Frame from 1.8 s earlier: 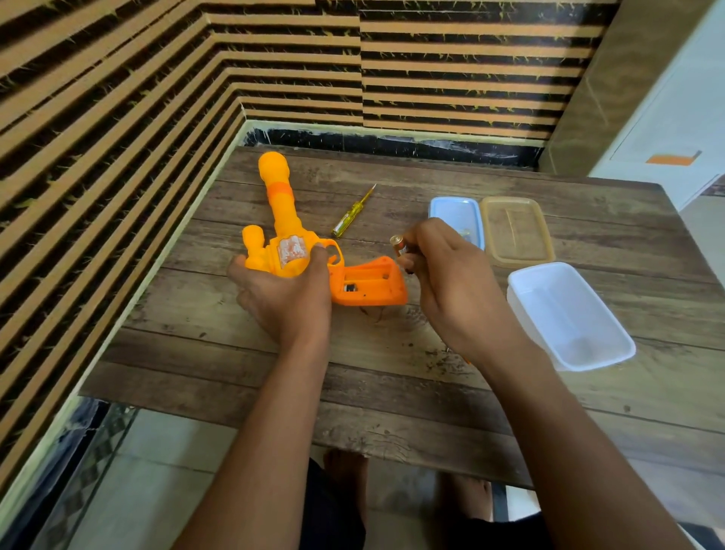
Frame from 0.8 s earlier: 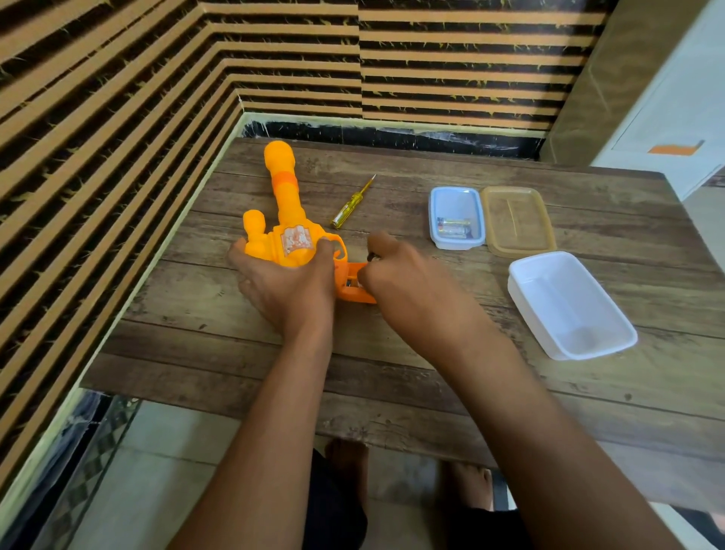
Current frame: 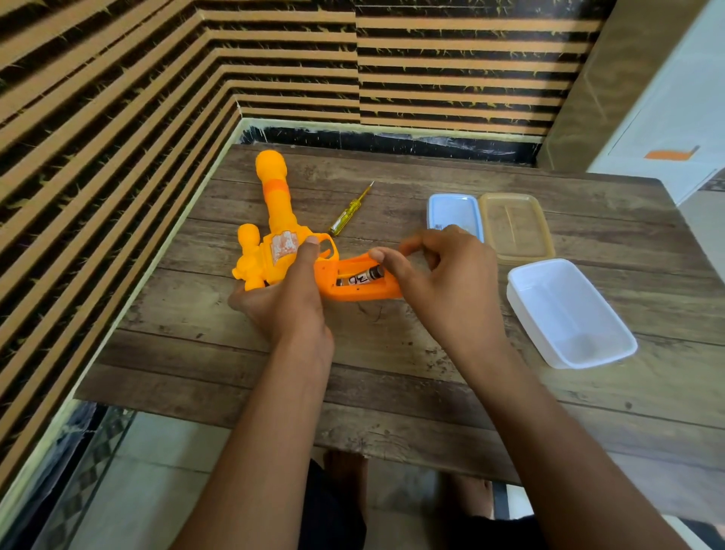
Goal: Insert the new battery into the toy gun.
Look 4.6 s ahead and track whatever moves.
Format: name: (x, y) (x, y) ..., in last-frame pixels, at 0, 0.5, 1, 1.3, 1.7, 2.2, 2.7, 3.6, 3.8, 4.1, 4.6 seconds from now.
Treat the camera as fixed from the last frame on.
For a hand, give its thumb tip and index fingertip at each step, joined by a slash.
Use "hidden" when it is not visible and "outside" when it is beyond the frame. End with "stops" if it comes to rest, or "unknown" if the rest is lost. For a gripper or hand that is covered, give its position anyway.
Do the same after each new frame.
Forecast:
black and white AA battery: (360, 278) (354, 281) (364, 283) (363, 286) (363, 288) (364, 288) (366, 290) (366, 293) stops
black and white AA battery: hidden hidden hidden (439, 250) (433, 238) (416, 235) (377, 257) hidden hidden hidden hidden
left hand: (316, 233)/(269, 267) (320, 241)/(302, 253) (322, 239)/(301, 252) (323, 239)/(301, 252) (324, 241)/(305, 255) (324, 239)/(303, 256) (324, 238)/(302, 254) (330, 242)/(296, 251) (330, 243)/(298, 249) (329, 245)/(304, 252) (331, 245)/(305, 254)
right hand: (374, 239)/(393, 250) (361, 262)/(386, 281) (386, 237)/(400, 290) (421, 247)/(418, 234) (443, 221)/(420, 234) (419, 244)/(416, 227) (400, 253)/(376, 247) (383, 274)/(349, 259) (363, 260)/(353, 255) (350, 265)/(347, 260) (349, 279)/(359, 283)

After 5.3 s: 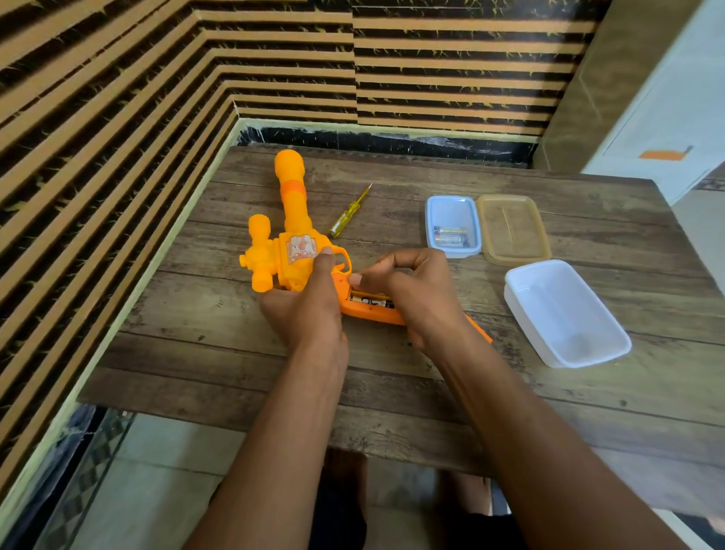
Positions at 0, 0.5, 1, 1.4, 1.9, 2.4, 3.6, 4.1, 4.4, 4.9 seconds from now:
right hand: (352, 282)/(364, 285) (361, 288)/(356, 279) (358, 285)/(357, 279) (357, 284)/(358, 278) (359, 286)/(357, 280) (356, 281)/(357, 277) (353, 277)/(373, 295) stops

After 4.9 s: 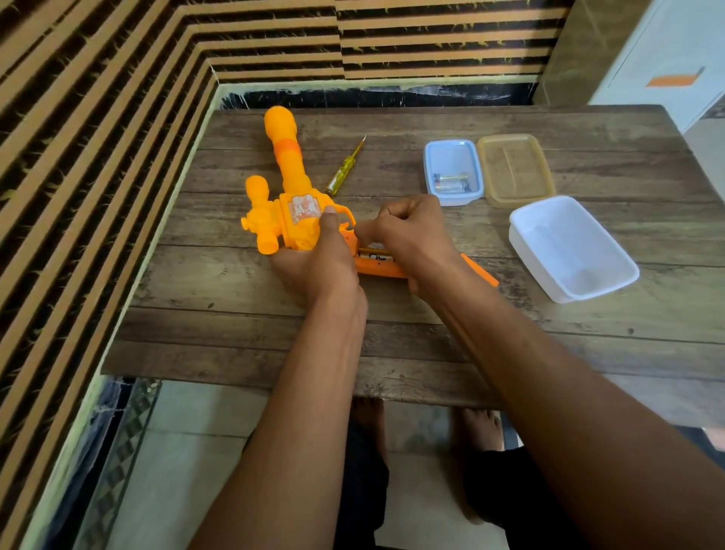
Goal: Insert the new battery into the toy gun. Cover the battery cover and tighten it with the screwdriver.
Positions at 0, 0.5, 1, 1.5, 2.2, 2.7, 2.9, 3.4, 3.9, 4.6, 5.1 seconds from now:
orange and yellow toy gun: (305, 208) (304, 207) (306, 206) (306, 208) (321, 210) (321, 209) (321, 208) (320, 208) (320, 205) stops
black and white AA battery: (376, 256) (381, 257) (380, 257) (379, 260) (395, 265) (397, 262) (398, 261) (398, 260) (388, 260) hidden hidden
black and white AA battery: hidden (377, 246) (377, 246) (376, 249) (395, 255) (397, 253) (398, 251) (395, 250) (385, 250) hidden hidden
orange battery cover: (479, 271) (479, 271) (479, 271) (479, 271) (463, 281) (446, 249) (445, 245) (399, 226) (421, 248) (409, 245) (406, 256)
left hand: (333, 204)/(301, 217) (333, 206)/(298, 214) (338, 204)/(302, 212) (337, 206)/(296, 213) (367, 235)/(327, 230) (366, 227)/(332, 216) (365, 225)/(331, 216) (364, 223)/(334, 218) (364, 227)/(343, 225) (370, 223)/(346, 211) (366, 217)/(344, 207)
right hand: (358, 239)/(376, 244) (366, 248)/(368, 237) (377, 254)/(371, 233) (387, 235)/(373, 235) (482, 253)/(464, 237) (447, 254)/(447, 228) (450, 248)/(438, 227) (407, 235)/(405, 222) (405, 263)/(405, 238) (408, 259)/(399, 231) (396, 274)/(387, 241)

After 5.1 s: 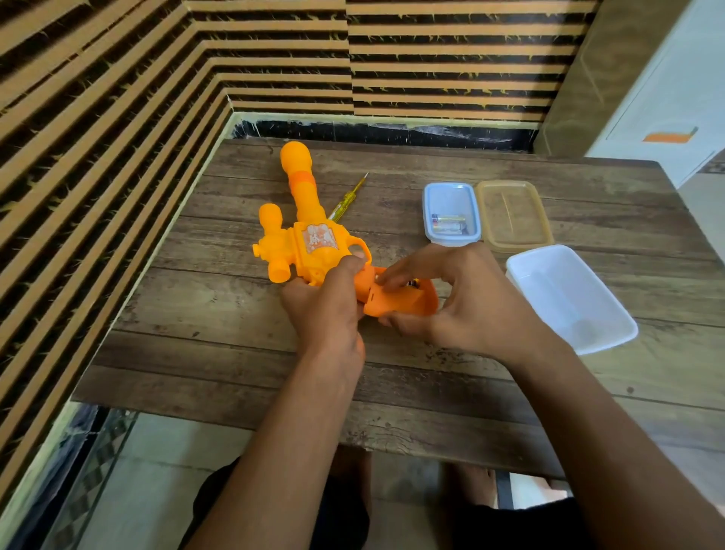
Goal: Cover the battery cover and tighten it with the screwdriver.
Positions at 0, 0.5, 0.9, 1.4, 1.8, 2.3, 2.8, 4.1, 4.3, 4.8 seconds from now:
orange battery cover: (400, 299) (400, 303) (402, 301) (403, 287) (397, 286) (402, 292) (401, 293) (389, 290) (389, 289) (402, 286)
right hand: (389, 319)/(381, 284) (393, 325)/(382, 286) (393, 322)/(390, 290) (403, 294)/(397, 277) (402, 277)/(400, 254) (472, 329)/(443, 330) (467, 325)/(448, 335) (393, 302)/(389, 297) (393, 301)/(393, 295) (388, 299)/(399, 279)

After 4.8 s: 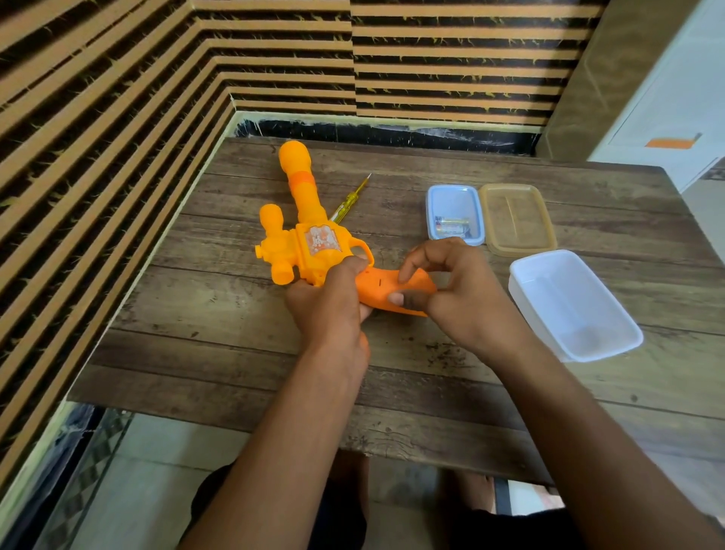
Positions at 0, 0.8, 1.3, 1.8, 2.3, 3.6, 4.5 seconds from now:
orange and yellow toy gun: (322, 239) (312, 238) (279, 229) (279, 229) (308, 225) (328, 228) (328, 229)
orange battery cover: (403, 287) (395, 287) (349, 299) (349, 296) (379, 292) (392, 300) (389, 301)
yellow screwdriver: (350, 200) (350, 200) (350, 200) (337, 201) (395, 215) (408, 238) (400, 254)
small metal screw: hidden hidden (341, 303) (341, 301) (369, 297) (381, 302) (378, 310)
left hand: (367, 260)/(343, 248) (356, 258)/(333, 247) (322, 248)/(283, 231) (319, 247)/(284, 237) (354, 252)/(307, 233) (376, 260)/(360, 254) (372, 262)/(356, 254)
right hand: (389, 300)/(401, 280) (383, 293)/(391, 271) (366, 229)/(332, 207) (359, 212)/(339, 193) (412, 241)/(388, 199) (395, 238)/(415, 240) (389, 262)/(390, 198)

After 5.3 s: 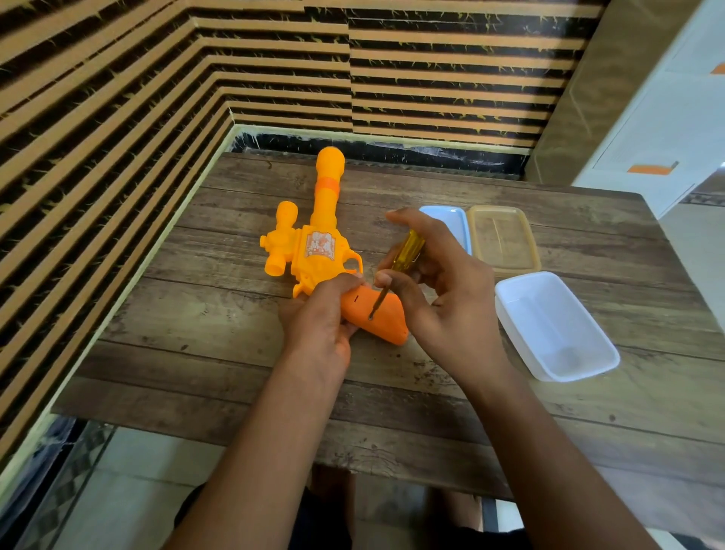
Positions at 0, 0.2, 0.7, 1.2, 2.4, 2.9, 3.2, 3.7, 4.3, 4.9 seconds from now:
yellow screwdriver: (398, 269) (397, 269) (394, 271) (388, 277) stops
right hand: (387, 272)/(392, 216) (387, 276)/(390, 218) (400, 264)/(388, 217) (394, 262)/(379, 234) (391, 261)/(386, 232) (373, 271)/(377, 240) (388, 260)/(379, 237) (395, 265)/(380, 232) (384, 263)/(377, 238) (397, 259)/(382, 238)

